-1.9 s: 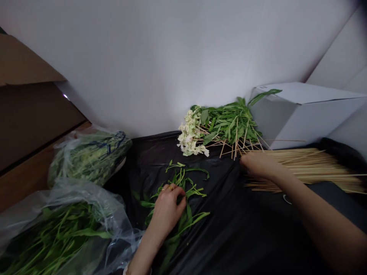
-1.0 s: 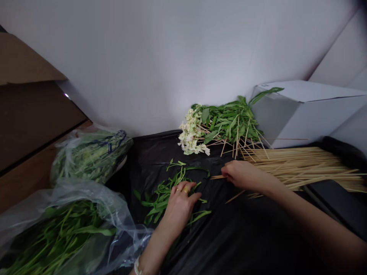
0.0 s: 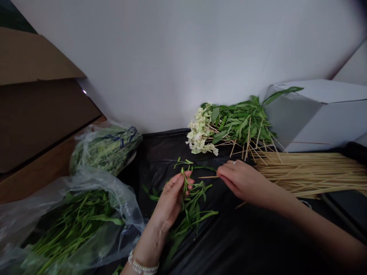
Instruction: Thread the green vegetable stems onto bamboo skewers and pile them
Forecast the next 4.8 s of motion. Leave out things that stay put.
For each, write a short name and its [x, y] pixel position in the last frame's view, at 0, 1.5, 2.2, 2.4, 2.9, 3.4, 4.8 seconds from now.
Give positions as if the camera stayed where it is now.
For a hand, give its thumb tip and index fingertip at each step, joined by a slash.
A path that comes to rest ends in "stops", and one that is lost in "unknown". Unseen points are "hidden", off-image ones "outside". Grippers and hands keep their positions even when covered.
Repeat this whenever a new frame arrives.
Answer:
bamboo skewer: [218, 177] [208, 179] [232, 153] [229, 155] [227, 157] [206, 174] [205, 182]
thin green stem with small leaves: [185, 186] [188, 188] [218, 162] [217, 163] [213, 166] [202, 188] [201, 193]
left hand: [187, 176]/[190, 173] [193, 181]/[193, 178] [202, 190]/[205, 185] [202, 196]/[205, 186] [184, 179]/[184, 173] [182, 174]/[183, 172] [197, 184]/[197, 183]
right hand: [221, 176]/[222, 181] [218, 183]/[208, 179] [234, 159]/[227, 155] [233, 161]/[226, 156] [231, 163]/[225, 159] [219, 179]/[208, 172] [211, 187]/[204, 182]

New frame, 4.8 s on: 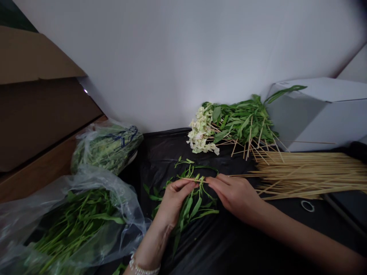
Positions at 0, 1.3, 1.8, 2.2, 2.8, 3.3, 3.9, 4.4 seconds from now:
bamboo skewer: [206, 181] [216, 163] [220, 166] [208, 177] [208, 177] [207, 178] [207, 181] [228, 157]
thin green stem with small leaves: [202, 192] [215, 173] hidden hidden hidden hidden hidden hidden
green stem with long narrow leaves: [188, 202] [197, 179] [203, 185] [202, 197] [202, 197] [201, 198] [202, 200] hidden
thick leafy green stem: hidden [174, 184] [176, 186] [184, 186] [185, 186] [184, 188] [193, 192] [220, 177]
left hand: [198, 184]/[198, 182] [187, 177]/[184, 178] [178, 172]/[175, 168] [185, 176]/[184, 171] [187, 176]/[185, 172] [186, 176]/[184, 173] [194, 181]/[194, 180] [197, 192]/[201, 188]
right hand: [213, 186]/[205, 182] [227, 170]/[218, 167] [226, 172]/[221, 174] [216, 181]/[206, 180] [217, 181]/[206, 177] [216, 182]/[205, 179] [216, 183]/[206, 182] [236, 160]/[229, 163]

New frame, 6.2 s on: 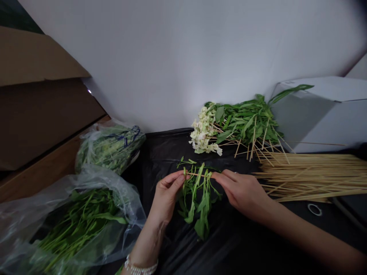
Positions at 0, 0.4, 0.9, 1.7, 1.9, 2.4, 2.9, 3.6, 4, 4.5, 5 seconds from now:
leafy green stem: [185, 189] [184, 190] [185, 193] [185, 194] [185, 194] [189, 182] [186, 186] [188, 189] [188, 189] hidden hidden
leafy green stem: hidden hidden hidden hidden hidden hidden [174, 181] [180, 187] [181, 187] [185, 190] [190, 192]
left hand: [185, 176]/[185, 172] [188, 179]/[188, 176] [190, 181]/[189, 178] [193, 183]/[192, 181] [194, 182]/[194, 180] [192, 189]/[192, 184] [174, 174]/[172, 170] [182, 176]/[184, 172] [183, 175]/[185, 172] [187, 178]/[188, 175] [194, 181]/[194, 180]
right hand: [223, 182]/[212, 177] [222, 184]/[210, 179] [221, 187]/[208, 181] [217, 188]/[206, 185] [217, 187]/[206, 186] [219, 181]/[209, 179] [220, 181]/[209, 179] [220, 184]/[209, 180] [219, 184]/[208, 180] [218, 186]/[207, 181] [217, 187]/[206, 185]

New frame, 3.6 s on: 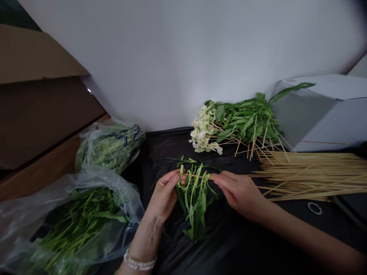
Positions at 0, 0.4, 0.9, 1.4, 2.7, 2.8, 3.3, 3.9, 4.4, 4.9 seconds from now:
leafy green stem: [179, 186] [180, 186] [185, 189] [190, 191] hidden hidden hidden hidden hidden hidden
left hand: [182, 175]/[184, 171] [183, 174]/[185, 171] [187, 177]/[187, 174] [194, 180]/[194, 179] [185, 174]/[184, 169] [186, 174]/[186, 170] [189, 177]/[188, 171] [188, 175]/[190, 173] stops
right hand: [219, 183]/[208, 179] [219, 183]/[208, 179] [218, 185]/[207, 180] [217, 186]/[205, 184] [224, 179]/[217, 180] [222, 180]/[214, 182] [221, 182]/[213, 182] stops

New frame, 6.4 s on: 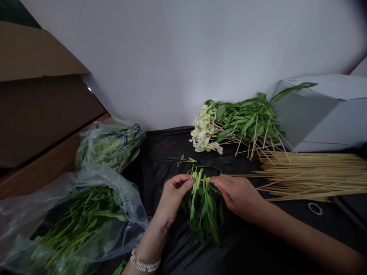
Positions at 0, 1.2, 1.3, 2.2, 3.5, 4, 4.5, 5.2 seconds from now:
bamboo skewer: [209, 180] [217, 175] [215, 177] [211, 177] [200, 160] [215, 149] [206, 156] [199, 170]
left hand: [195, 179]/[193, 178] [184, 177]/[187, 176] [182, 175]/[186, 173] [189, 177]/[188, 174] [165, 166]/[175, 164] unknown
right hand: [219, 185]/[210, 184] [224, 179]/[224, 184] [222, 179]/[220, 183] [219, 180]/[211, 182] [226, 169]/[219, 170] [236, 166]/[229, 166] [232, 171]/[225, 173] [223, 177]/[217, 178]

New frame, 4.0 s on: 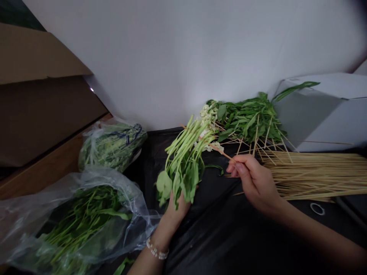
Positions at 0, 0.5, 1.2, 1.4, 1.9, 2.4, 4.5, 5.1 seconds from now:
bamboo skewer: [217, 149] [207, 155] [201, 169] [201, 169] [201, 170] [202, 170] [216, 150] [203, 167]
right hand: [237, 166]/[230, 166] [233, 170]/[227, 173] [224, 176]/[219, 177] [224, 177]/[219, 177] [224, 177]/[218, 177] [225, 177]/[218, 177] [238, 164]/[231, 168] [225, 173]/[225, 180]

